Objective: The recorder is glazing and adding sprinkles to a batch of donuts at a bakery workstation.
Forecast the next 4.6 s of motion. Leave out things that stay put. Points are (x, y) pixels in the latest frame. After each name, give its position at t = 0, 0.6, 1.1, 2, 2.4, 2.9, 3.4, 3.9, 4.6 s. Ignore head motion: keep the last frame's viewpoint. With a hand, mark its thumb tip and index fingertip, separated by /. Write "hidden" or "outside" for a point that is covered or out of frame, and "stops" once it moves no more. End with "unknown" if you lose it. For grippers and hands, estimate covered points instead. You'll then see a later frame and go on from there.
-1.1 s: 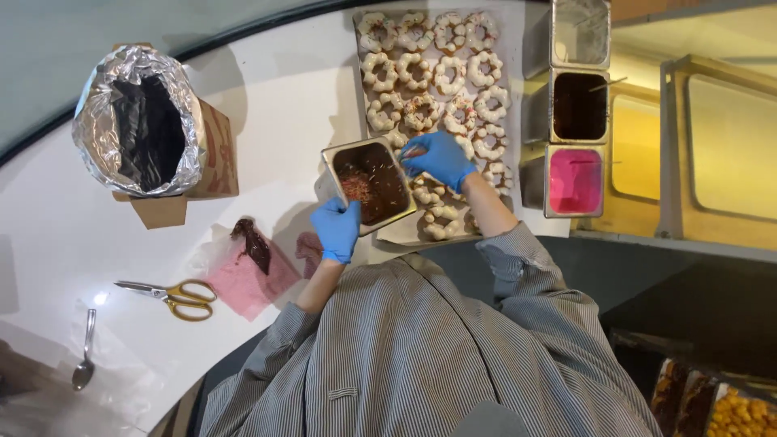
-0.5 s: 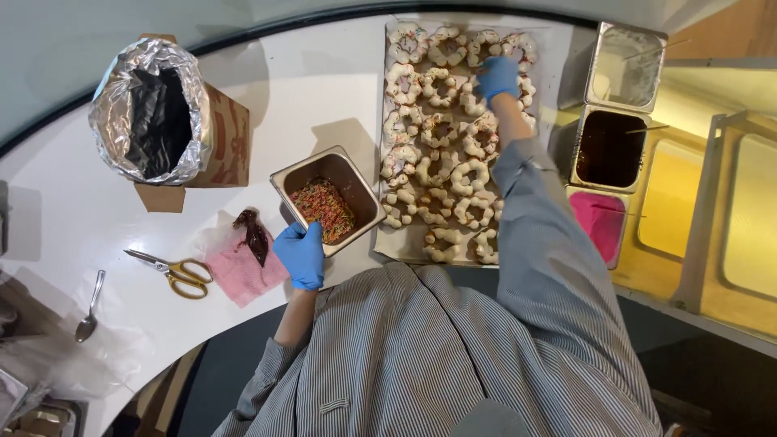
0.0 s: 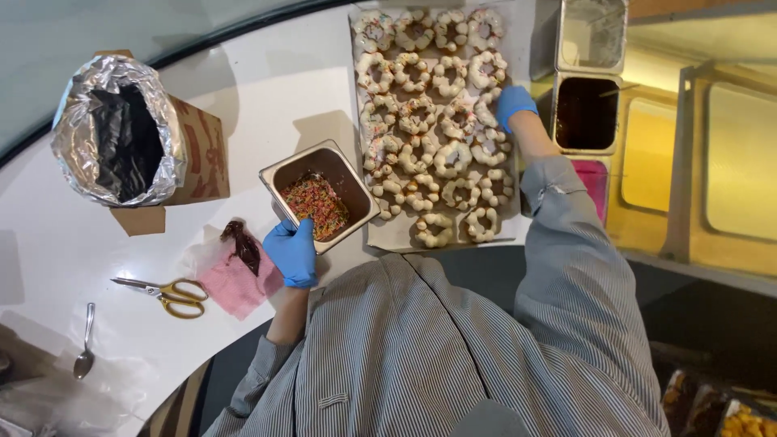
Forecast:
square metal container of sprinkles: (319, 197) (309, 210) (329, 212) (313, 202) (313, 202) (316, 206) (327, 206) (356, 211) (273, 168)
left hand: (307, 222)/(310, 225) (295, 234)/(297, 237) (318, 232)/(315, 242) (300, 226)/(300, 236) (300, 227)/(302, 231) (301, 230)/(303, 234) (307, 229)/(303, 240) (338, 232)/(333, 241) (271, 193)/(281, 211)
right hand: (502, 106)/(506, 103) (476, 86)/(470, 61) (325, 227)/(321, 224) (500, 156)/(499, 154) (470, 201)/(471, 194) (496, 217)/(496, 218) (485, 199)/(488, 182) (359, 209)/(356, 207) (470, 110)/(472, 94)

